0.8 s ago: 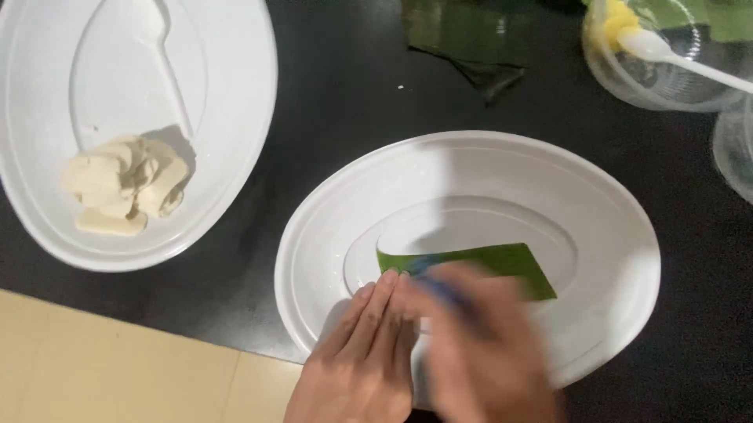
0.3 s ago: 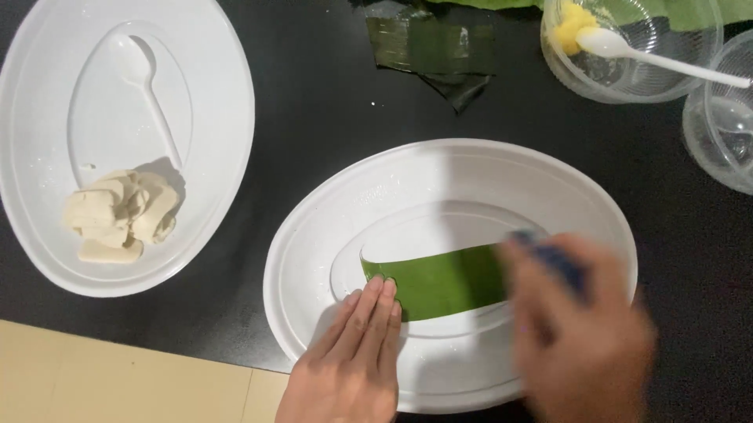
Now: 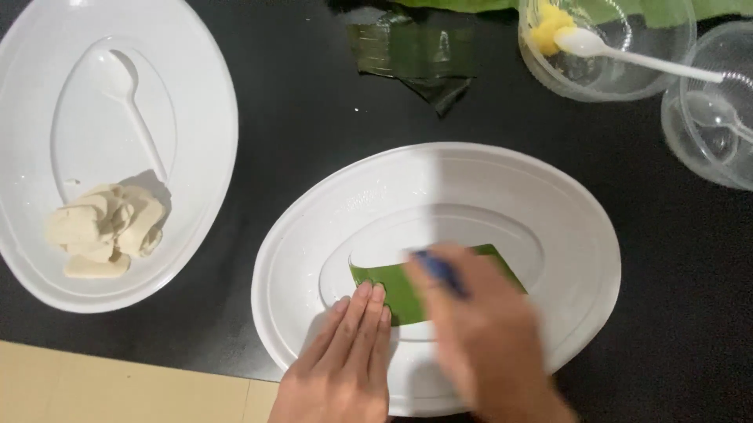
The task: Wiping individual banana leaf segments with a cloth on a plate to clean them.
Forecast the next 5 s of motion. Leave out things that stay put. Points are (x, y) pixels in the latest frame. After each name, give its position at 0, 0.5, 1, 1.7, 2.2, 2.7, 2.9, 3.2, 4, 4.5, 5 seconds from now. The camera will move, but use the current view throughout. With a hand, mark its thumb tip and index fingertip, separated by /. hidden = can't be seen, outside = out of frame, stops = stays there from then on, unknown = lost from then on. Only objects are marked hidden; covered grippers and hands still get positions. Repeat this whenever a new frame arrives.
blue cloth: (439, 271) (396, 299) (680, 330) (727, 345) (736, 339) (678, 294) (673, 293) (707, 320) (706, 331) (697, 329) (676, 322)
light green banana leaf piece: (421, 288) (450, 276) (448, 291) (451, 282) (439, 161) outside outside stops
dark green banana leaf piece: (413, 51) (413, 51) (413, 51) (413, 51) (413, 51) (413, 51) (413, 51) (431, 41) outside (490, 310) (440, 286)
left hand: (384, 347)/(384, 310) (377, 353)/(387, 313) (451, 390)/(400, 314) (447, 332)/(418, 304) (466, 103)/(473, 125) outside outside (444, 51)/outside outside (524, 374)/(533, 358) (441, 370)/(436, 308)
right hand: (455, 283)/(429, 249) (412, 310)/(374, 281) (699, 298)/(711, 284) (722, 305)/(730, 289) (725, 307)/(727, 287) (670, 287)/(650, 270) (664, 287)/(646, 269) (692, 297)/(690, 275) (699, 299)/(693, 276) (695, 297)/(687, 278) (688, 299)/(693, 278)

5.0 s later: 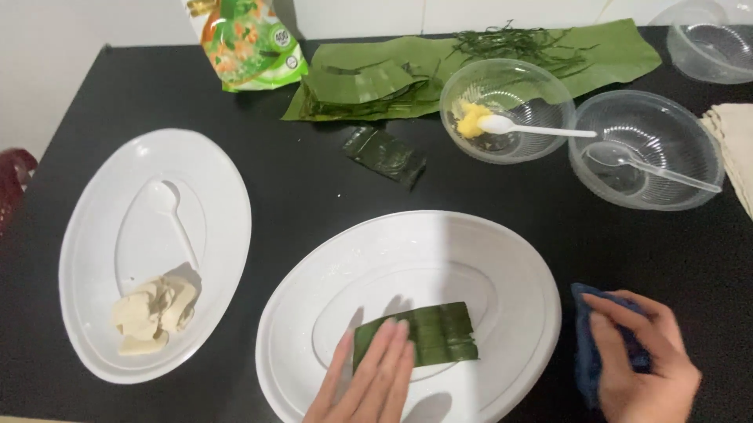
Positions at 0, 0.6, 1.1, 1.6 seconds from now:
blue cloth: (604, 337) (351, 315) (401, 272) (444, 271)
dark green banana leaf piece: (418, 336) (415, 311) (374, 328) (389, 323)
left hand: (407, 396)/(401, 348) (346, 368)/(345, 340) (317, 382)/(324, 353) outside/(334, 347)
right hand: (607, 316)/(604, 298) (352, 338)/(359, 303) (390, 316)/(383, 296) (451, 291)/(451, 286)

